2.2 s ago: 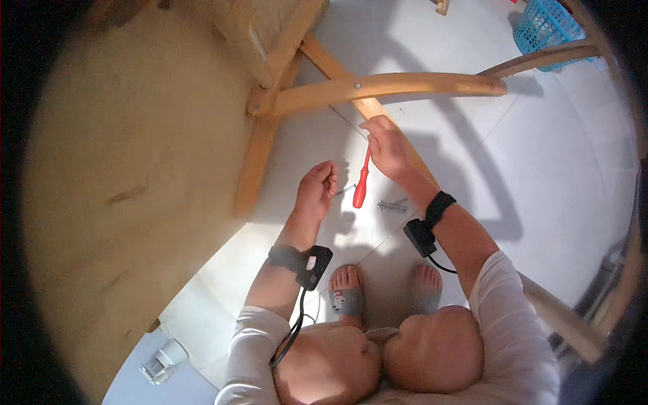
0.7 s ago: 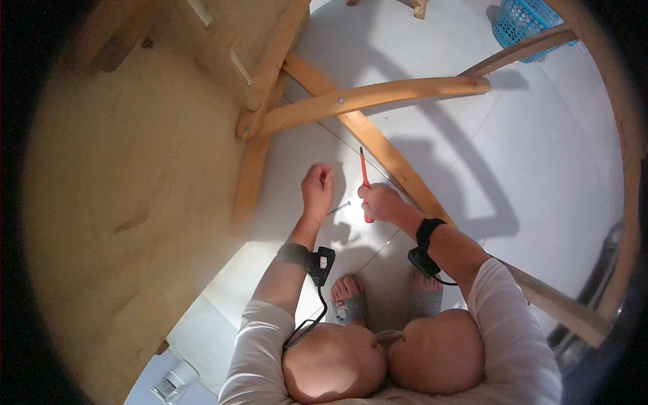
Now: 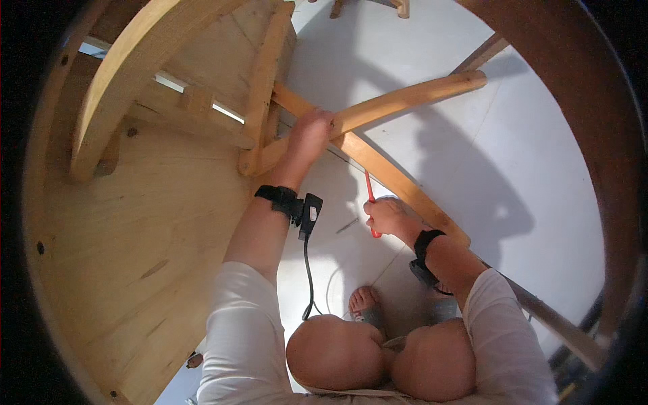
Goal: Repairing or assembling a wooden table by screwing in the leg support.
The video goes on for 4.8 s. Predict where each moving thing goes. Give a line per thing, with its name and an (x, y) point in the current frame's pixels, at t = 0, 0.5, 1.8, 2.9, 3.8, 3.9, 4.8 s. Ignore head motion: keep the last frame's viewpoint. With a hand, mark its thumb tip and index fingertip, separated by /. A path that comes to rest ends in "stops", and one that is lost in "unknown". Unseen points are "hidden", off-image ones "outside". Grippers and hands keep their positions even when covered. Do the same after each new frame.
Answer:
long silver bolt: (347, 225) (347, 225) (347, 225) (347, 225) (347, 225) (347, 225) (363, 219)
left hand: (328, 127)/(327, 124) (326, 125)/(325, 124) (325, 125)/(324, 124) (324, 143)/(328, 128) (378, 233)/(381, 230) (378, 234)/(381, 230) (361, 227)/(359, 225)
right hand: (373, 223)/(375, 215) (374, 224)/(374, 215) (376, 225)/(374, 215) (372, 224)/(374, 214) (378, 219)/(376, 206) (379, 217)/(376, 205) (393, 227)/(392, 224)

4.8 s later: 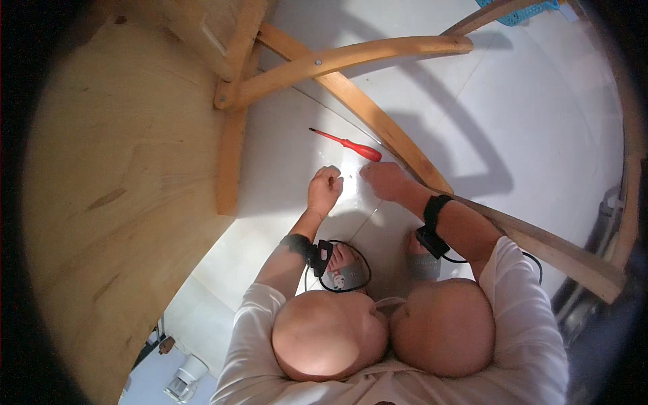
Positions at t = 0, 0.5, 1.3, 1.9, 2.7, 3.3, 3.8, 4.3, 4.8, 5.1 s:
long silver bolt: (343, 170) (355, 165) (338, 149) (337, 151) (339, 156) (336, 161) (334, 160) (335, 166) (346, 194) (346, 194)
long silver bolt: hidden (359, 155) (343, 145) (341, 148) (343, 152) (341, 157) (338, 156) (340, 162) (384, 180) (384, 180)
left hand: (338, 181)/(336, 179) (347, 174)/(352, 170) (327, 156)/(326, 151) (319, 155)/(322, 155) (320, 160)/(324, 160) (317, 162)/(321, 163) (317, 164)/(320, 166) (318, 167)/(322, 172) (332, 183)/(329, 182) (333, 176)/(333, 174)
right hand: (372, 182)/(371, 179) (359, 151)/(362, 154) (356, 146)/(352, 149) (349, 143)/(351, 145) (351, 149)/(349, 153) (348, 158)/(348, 161) (348, 159)/(350, 161) (351, 157)/(350, 154) (333, 97)/(337, 98) (326, 64)/(327, 61)

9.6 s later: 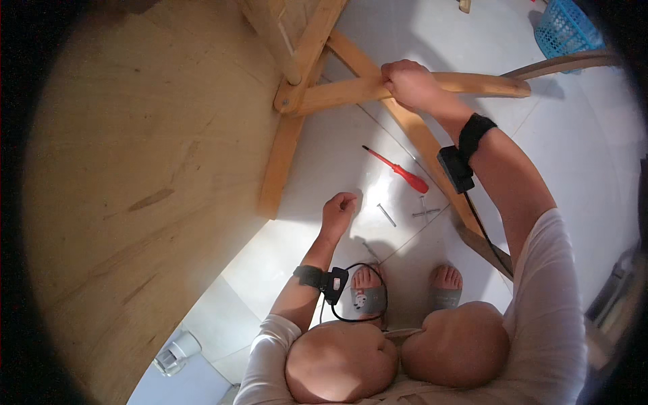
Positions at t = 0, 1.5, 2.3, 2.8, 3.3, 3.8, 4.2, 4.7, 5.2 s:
left hand: (354, 202)/(354, 199) (391, 76)/(399, 70) outside outside outside outside outside outside outside
right hand: (391, 82)/(388, 76) (404, 72)/(405, 71) (478, 312)/(484, 302) (459, 297)/(462, 290) (459, 299)/(463, 294) (460, 284)/(464, 267) (591, 264)/(596, 262) (605, 244)/(612, 240) (598, 247)/(606, 240)

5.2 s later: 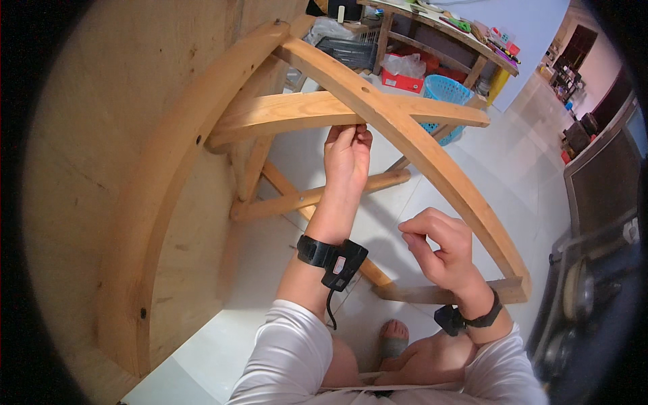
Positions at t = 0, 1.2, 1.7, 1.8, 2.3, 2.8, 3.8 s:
left hand: (351, 122)/(345, 113) (353, 116)/(355, 110) stops
right hand: (410, 237)/(407, 232) (384, 259)/(384, 250) (382, 261)/(382, 252) (382, 262)/(382, 253) (382, 264)/(380, 255) (382, 261)/(380, 255) (387, 250)/(382, 245)

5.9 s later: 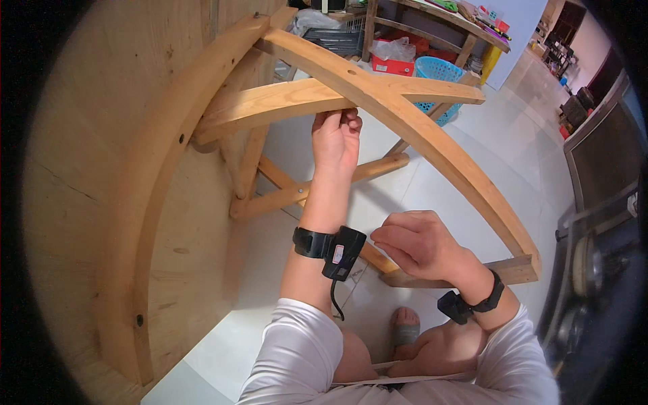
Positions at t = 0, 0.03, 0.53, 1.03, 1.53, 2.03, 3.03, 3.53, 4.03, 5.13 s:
left hand: (337, 101)/(336, 95) (337, 102)/(335, 95) (337, 105)/(334, 97) (341, 109)/(333, 97) (342, 106)/(335, 97) (336, 123)/(327, 110) (306, 142)/(312, 136) (317, 139)/(319, 134) (324, 123)/(322, 117) (331, 131)/(328, 124)
right hand: (384, 247)/(384, 241) (384, 247)/(384, 241) (382, 250)/(378, 240) (386, 247)/(384, 242) (420, 260)/(418, 249) (480, 151)/(480, 138) (527, 223)/(516, 169) (560, 104)/(544, 77) (371, 126)/(353, 78) (380, 143)/(361, 94)

